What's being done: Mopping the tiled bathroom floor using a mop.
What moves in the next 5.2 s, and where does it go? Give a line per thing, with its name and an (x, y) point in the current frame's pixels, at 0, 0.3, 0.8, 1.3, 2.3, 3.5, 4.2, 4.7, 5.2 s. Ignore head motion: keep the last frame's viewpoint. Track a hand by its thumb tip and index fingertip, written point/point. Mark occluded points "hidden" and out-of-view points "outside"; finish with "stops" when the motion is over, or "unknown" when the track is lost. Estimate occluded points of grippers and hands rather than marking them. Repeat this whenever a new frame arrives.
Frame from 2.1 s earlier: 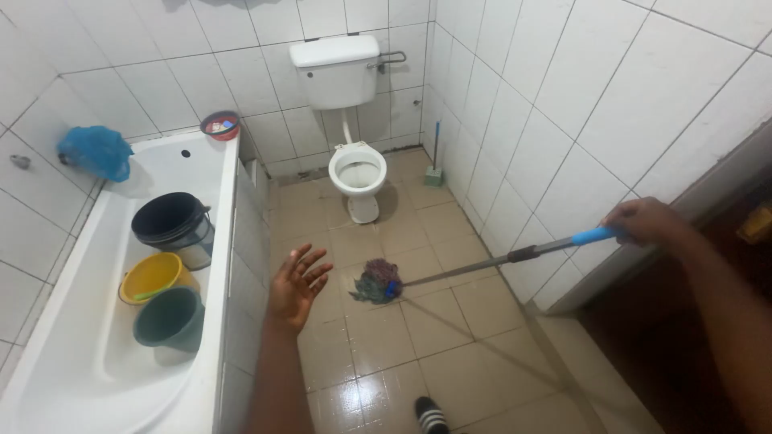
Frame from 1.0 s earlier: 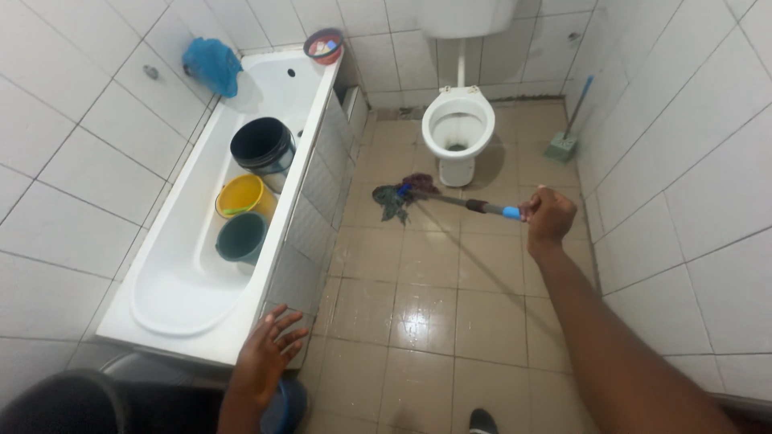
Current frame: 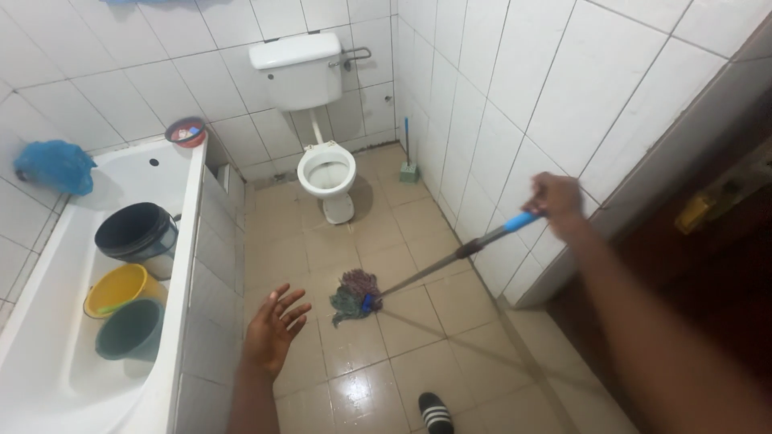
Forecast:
string mop with grey pole and blue grip: (437, 266) (402, 262) (468, 233) (388, 228) (390, 255) (410, 251) (340, 228) (318, 219) (300, 180)
left hand: (273, 295)/(288, 287) (289, 303)/(302, 293) (288, 277)/(297, 272) (310, 278)/(317, 274) (254, 324)/(268, 312) (285, 272)/(295, 267) (192, 312)/(207, 310) (121, 274)/(144, 269) (104, 253)/(123, 255)
right hand: (535, 173)/(537, 187) (434, 175)/(438, 202) (587, 166)/(592, 173) (468, 226)/(462, 234) (438, 291)/(443, 292) (472, 312)/(468, 307) (372, 274)/(378, 278) (343, 260)/(348, 262) (314, 210)/(316, 210)

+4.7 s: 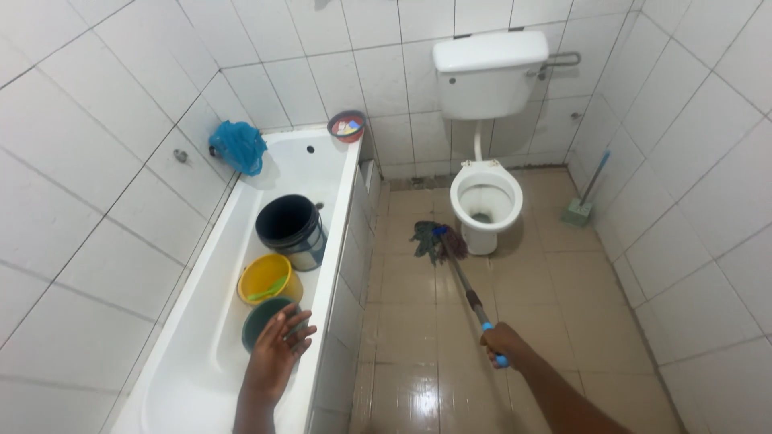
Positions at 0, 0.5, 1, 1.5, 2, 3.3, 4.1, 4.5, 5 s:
string mop with grey pole and blue grip: (462, 278) (448, 222) (453, 192) (460, 231) (492, 275) (698, 424) (595, 391) outside outside
left hand: (279, 315)/(296, 307) (267, 276)/(280, 277) (266, 273)/(277, 275) (258, 298)/(270, 293) (300, 308)/(317, 297) (584, 429)/(571, 401) outside outside outside
right hand: (481, 338)/(486, 343) (456, 261)/(458, 262) (464, 233)/(469, 232) (478, 278)/(485, 281) (548, 331)/(554, 332) outside outside outside outside

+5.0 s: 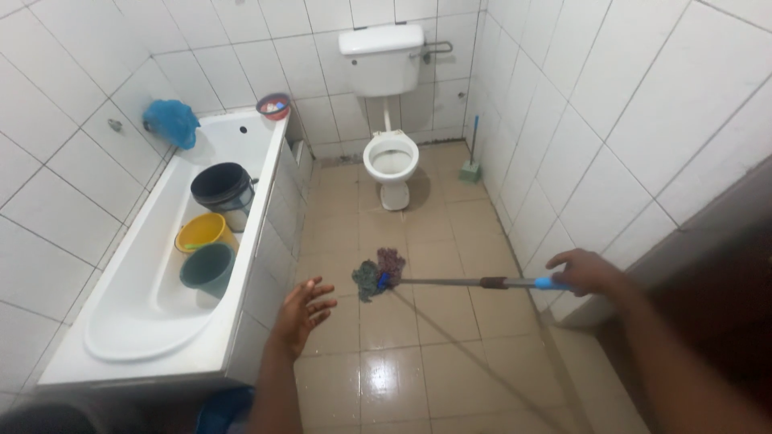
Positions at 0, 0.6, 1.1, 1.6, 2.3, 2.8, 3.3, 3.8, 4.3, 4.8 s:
string mop with grey pole and blue grip: (458, 282) (383, 201) (335, 179) (341, 219) (430, 260) (395, 243) (352, 230) (409, 234) (515, 288) (487, 256)
left hand: (310, 283)/(320, 280) (254, 263)/(263, 265) (209, 338)/(220, 335) (200, 393)/(213, 381) (280, 343)/(292, 333) (315, 302)/(324, 298) (250, 371)/(262, 365) (283, 304)/(294, 305) (346, 274)/(362, 272) (361, 256)/(371, 256)
right hand: (556, 283)/(548, 271) (438, 185)/(439, 185) (370, 171)/(373, 168) (379, 254)/(380, 247) (531, 255)/(509, 247) (455, 228)/(456, 227) (396, 244)/(393, 241) (490, 246)/(504, 243) (641, 347)/(675, 349) (558, 302)/(575, 301)

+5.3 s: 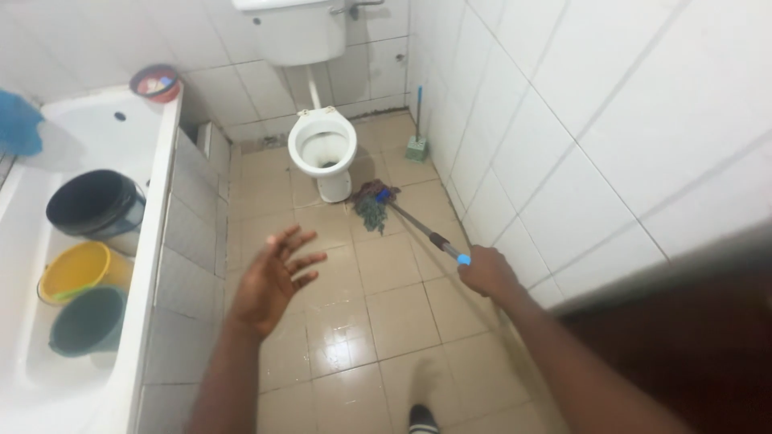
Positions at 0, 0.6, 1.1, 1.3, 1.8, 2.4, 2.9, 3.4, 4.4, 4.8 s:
string mop with grey pole and blue grip: (421, 227) (414, 169) (414, 180) (394, 154) (394, 110) (421, 135) (466, 255) (428, 210) (442, 187) (509, 336)
left hand: (273, 236)/(300, 226) (221, 131)/(270, 126) (186, 56)/(239, 60) (203, 62)/(251, 67) (185, 64)/(231, 73) (178, 52)/(224, 59) (207, 72)/(257, 76) (250, 96)/(295, 111) (255, 36)/(300, 55) (310, 90)/(353, 114)
right hand: (464, 265)/(474, 265) (457, 185)/(467, 192) (479, 214)/(477, 219) (442, 181)/(450, 183) (423, 145)/(429, 139) (484, 172)/(488, 171) (577, 365)/(583, 369) (494, 291)/(507, 289) (517, 253)/(527, 256) outside

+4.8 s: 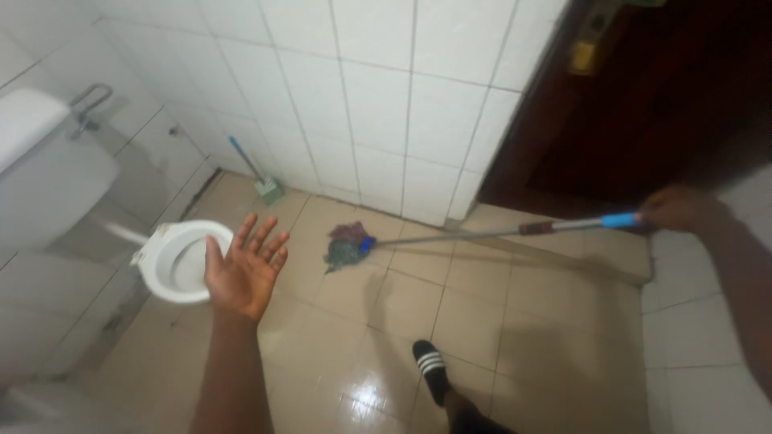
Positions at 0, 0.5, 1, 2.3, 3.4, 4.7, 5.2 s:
string mop with grey pole and blue grip: (489, 234) (452, 243) (384, 205) (483, 245) (531, 268) (342, 243) (427, 230)
left hand: (205, 236)/(257, 216) (209, 272)/(257, 254) (192, 298)/(242, 268) (304, 220)/(344, 220) (364, 241)/(395, 236) (90, 331)/(157, 296) (216, 231)/(266, 213)
right hand: (630, 219)/(636, 217) (568, 256)/(574, 248) (456, 217)/(456, 211) (575, 258)/(588, 249) (709, 286)/(714, 285) (436, 249)/(436, 245) (538, 217)/(552, 212)

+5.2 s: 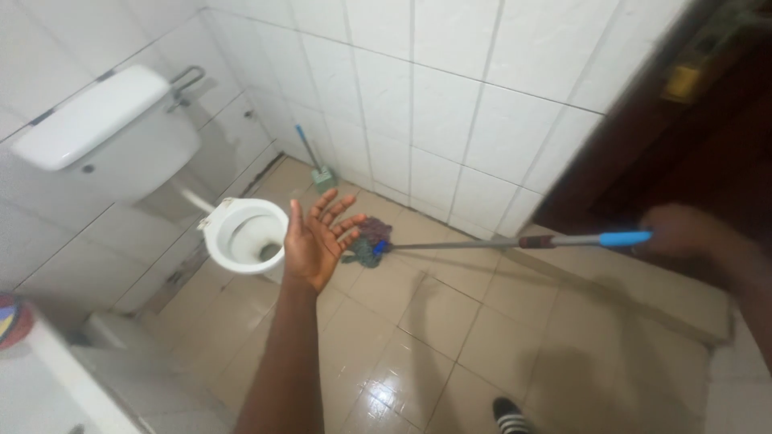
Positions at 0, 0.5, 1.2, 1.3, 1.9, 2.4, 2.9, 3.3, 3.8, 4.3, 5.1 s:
string mop with grey pole and blue grip: (489, 244) (367, 190) (391, 218) (404, 224) (500, 248) (391, 172) (384, 216) (398, 245) (501, 210) (440, 213) (335, 263)
left hand: (290, 199)/(337, 192) (221, 270)/(266, 245) outside/(285, 410) outside/(289, 413) outside/(338, 373) (269, 316)/(296, 281) outside outside (561, 420)/(519, 355) (479, 357)/(460, 319) outside
right hand: (623, 255)/(641, 254) (434, 193)/(434, 189) (460, 228)/(452, 222) (471, 221)/(463, 217) (628, 191)/(600, 188) (458, 123)/(453, 114) (423, 193)/(422, 188) (458, 240)/(443, 236) (570, 139)/(542, 154) (477, 155)/(470, 151) (402, 244)/(386, 243)

